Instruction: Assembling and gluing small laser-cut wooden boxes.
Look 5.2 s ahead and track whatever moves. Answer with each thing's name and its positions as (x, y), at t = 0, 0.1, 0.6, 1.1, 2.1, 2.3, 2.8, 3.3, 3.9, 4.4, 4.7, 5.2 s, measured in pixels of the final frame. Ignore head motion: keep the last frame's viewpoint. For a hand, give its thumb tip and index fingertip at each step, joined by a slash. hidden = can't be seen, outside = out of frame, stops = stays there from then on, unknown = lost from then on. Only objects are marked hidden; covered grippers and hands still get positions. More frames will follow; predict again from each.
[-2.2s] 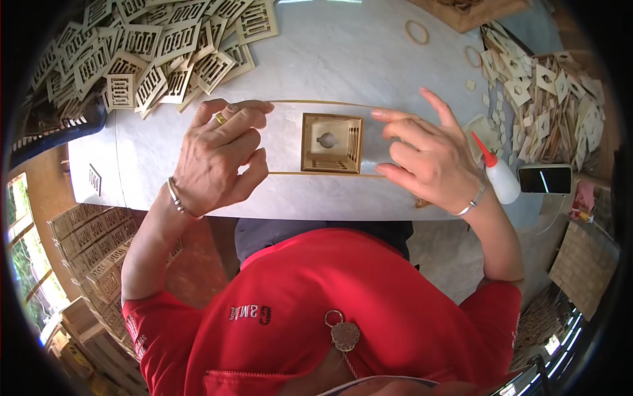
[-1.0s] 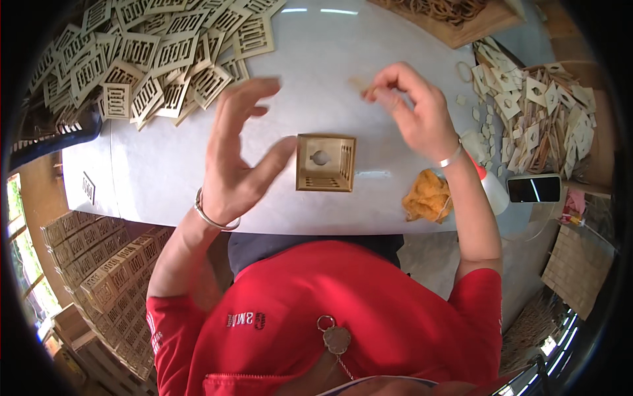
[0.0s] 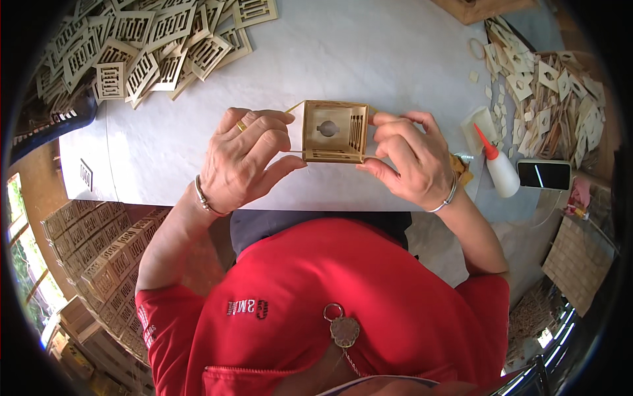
small wooden lattice box: (335, 132) (335, 132) (334, 135) (334, 135) (335, 134) (335, 135) (335, 136) (336, 120) (339, 136) (249, 212) (160, 282) (139, 271)
left hand: (297, 160)/(281, 147) (300, 162)/(286, 157) (301, 164)/(296, 152) (304, 158)/(295, 144) (308, 167)/(301, 100) (304, 160)/(306, 101) (306, 163)/(307, 103) (307, 162)/(301, 101) (294, 146)/(305, 141) (242, 221)/(229, 205) (177, 276)/(167, 277) (150, 269)/(146, 270)
right hand: (364, 165)/(386, 154) (362, 165)/(386, 162) (368, 162)/(376, 144) (358, 160)/(365, 148) (356, 175)/(367, 107) (356, 159)/(361, 101) (358, 157)/(359, 104) (356, 160)/(359, 105) (377, 147)/(357, 141) (296, 206)/(282, 151) (273, 206)/(246, 171) (324, 165)/(313, 145)

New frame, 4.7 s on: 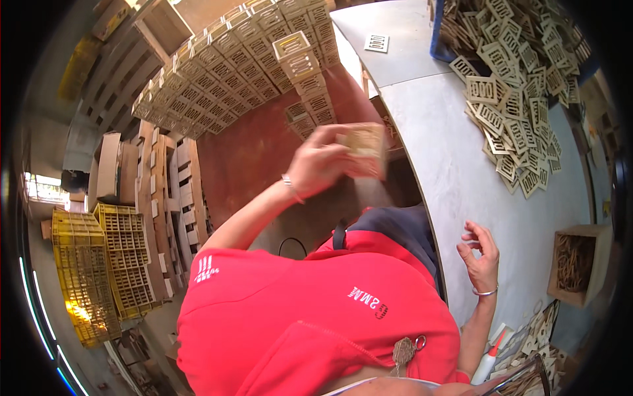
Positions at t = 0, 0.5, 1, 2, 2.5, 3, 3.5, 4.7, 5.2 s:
small wooden lattice box: (362, 150) (286, 104) (289, 105) hidden hidden hidden hidden hidden hidden
white glue bottle with red nozzle: (485, 367) (485, 367) (485, 367) (488, 361) (478, 364) (483, 367) (494, 374) (499, 346) (499, 344)
slotted wooden panel: hidden hidden hidden hidden (528, 133) (528, 133) (540, 177) (472, 224) (472, 224)
left hand: (346, 163)/(350, 154) (284, 115)/(280, 109) (288, 117)/(285, 111) (493, 148)/(501, 141) (501, 141)/(510, 133) (508, 124)/(512, 123) (537, 175)/(527, 176) (471, 216)/(468, 218) (471, 215)/(466, 218)
right hand: (458, 244)/(471, 220) (466, 262)/(471, 250) (465, 262)/(470, 251) (489, 350)/(497, 352) (464, 365)/(476, 366) (474, 365)/(479, 368) (484, 389)/(490, 380) (494, 357)/(501, 341) (493, 353)/(499, 338)

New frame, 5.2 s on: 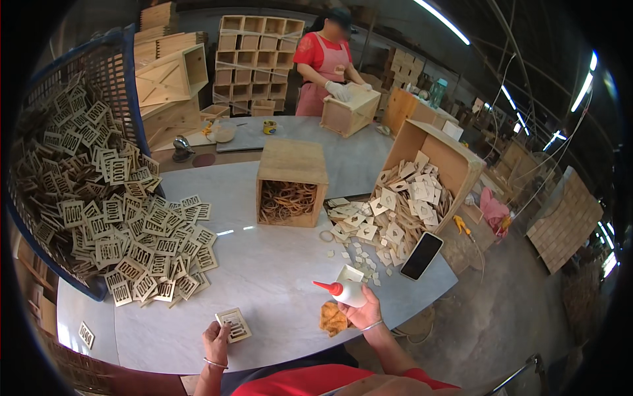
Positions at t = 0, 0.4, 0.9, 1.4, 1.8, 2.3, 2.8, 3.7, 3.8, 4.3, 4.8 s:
white glue bottle with red nozzle: (348, 292) (346, 292) (342, 293) (339, 293) (338, 293) (335, 293) (333, 296) (329, 294) (330, 295) (335, 298) (336, 270)
slotted wooden panel: (233, 325) (233, 326) (235, 327) (235, 328) (236, 328) (237, 327) (236, 329) (237, 329) (237, 327) (234, 332) (257, 313)
left hand: (227, 324)/(229, 328) (228, 323)/(230, 328) (230, 326)/(231, 330) (230, 326)/(232, 331) (230, 327)/(231, 332) (231, 328)/(232, 332) (232, 328)/(233, 331) (230, 327)/(232, 334) (229, 326)/(232, 333) (226, 329)/(228, 338) (246, 312)/(249, 316)
right hand: (365, 284)/(350, 280) (362, 283)/(348, 280) (358, 284)/(343, 282) (356, 284)/(341, 282) (355, 283)/(339, 281) (351, 282)/(335, 281) (348, 283)/(332, 284) (346, 285)/(331, 283) (346, 284)/(332, 282) (352, 289)/(337, 285) (351, 260)/(341, 251)

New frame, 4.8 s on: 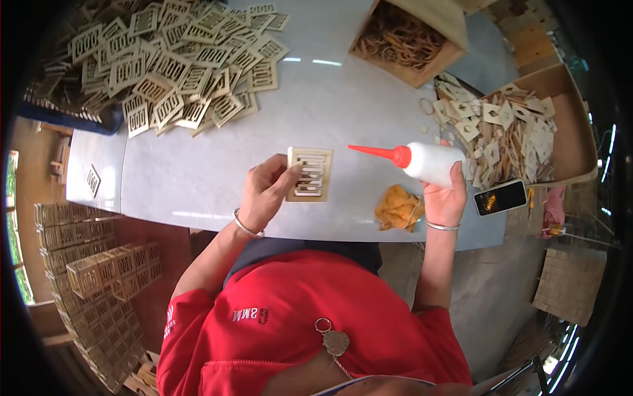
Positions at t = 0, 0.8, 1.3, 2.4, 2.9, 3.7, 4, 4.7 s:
white glue bottle with red nozzle: (429, 162) (394, 163) (393, 163) (418, 168) (414, 182) (394, 216) (409, 211) (425, 200)
slotted wooden panel: (310, 174) (304, 188) (302, 190) (297, 188) (291, 182) (281, 173) (297, 168) (308, 152)
left hand: (296, 168)/(297, 174) (298, 181)/(297, 184) (295, 183)/(296, 186) (281, 177)/(288, 186) (273, 171)/(282, 180) (255, 166)/(262, 173) (277, 164)/(280, 170) (269, 86)/(249, 83)
right hand: (457, 165)/(444, 143) (415, 167)/(429, 126) (412, 169)/(427, 125) (441, 168)/(443, 139) (436, 186)/(435, 148) (417, 215)/(409, 194) (426, 212)/(422, 191) (449, 201)/(434, 179)

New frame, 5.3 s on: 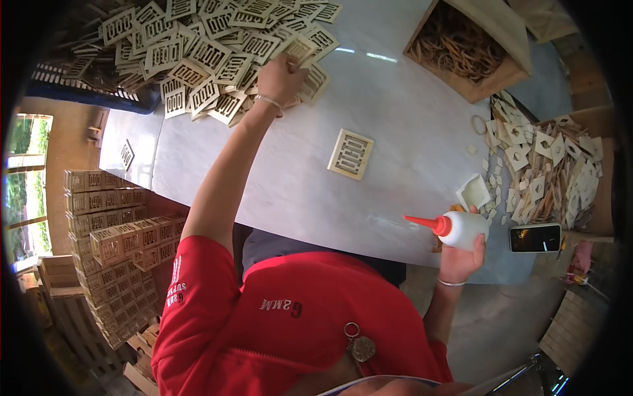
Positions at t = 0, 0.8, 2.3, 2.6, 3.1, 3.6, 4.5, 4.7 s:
white glue bottle with red nozzle: (459, 229) (460, 220) (461, 212) (468, 214) (467, 211) (461, 228) (467, 222) (464, 216)
slotted wooden panel: (295, 50) (292, 166) (338, 213) (338, 214) (339, 212) (335, 203) (332, 164) (332, 164)
slotted wooden panel: (313, 83) (313, 83) (313, 83) (313, 83) (313, 83) (313, 83) (313, 83) (312, 68)
left hand: (311, 74)/(289, 65) (268, 187)/(271, 186) (316, 203)/(324, 194) (314, 200)/(322, 194) (312, 197)/(323, 191) (308, 186)/(318, 183) (314, 121)/(306, 120) (324, 70)/(299, 78)
right hand: (485, 235)/(474, 206) (488, 232)/(478, 192) (482, 227)/(501, 178) (490, 228)/(503, 184) (490, 220)/(495, 182) (483, 239)/(490, 193) (489, 231)/(484, 193) (487, 222)/(481, 189)

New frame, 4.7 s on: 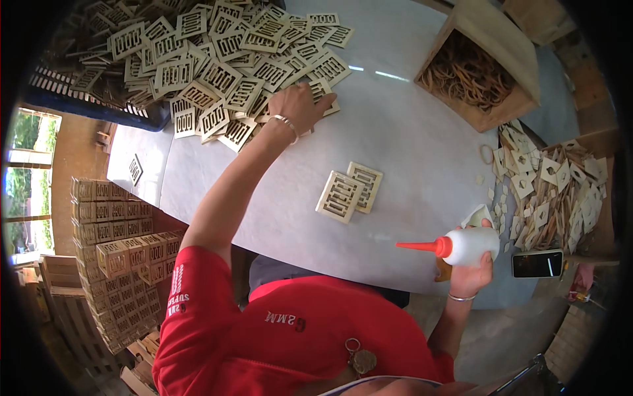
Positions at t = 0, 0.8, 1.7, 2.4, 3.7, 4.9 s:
white glue bottle with red nozzle: (467, 247) (467, 247) (461, 259) (452, 250) (463, 260) (464, 257)
slotted wooden panel: (320, 97) (313, 156) (301, 280) (332, 253) (341, 256) (347, 253)
left hand: (332, 99)/(307, 105) (297, 152)/(299, 161) (279, 278)/(306, 261) (317, 251)/(314, 241) (326, 254)/(322, 244) (326, 247)/(326, 238)
right hand: (489, 254)/(484, 219) (491, 258)/(487, 219) (485, 271)/(483, 229) (476, 265)/(486, 221) (481, 277)/(502, 231) (485, 268)/(492, 229)

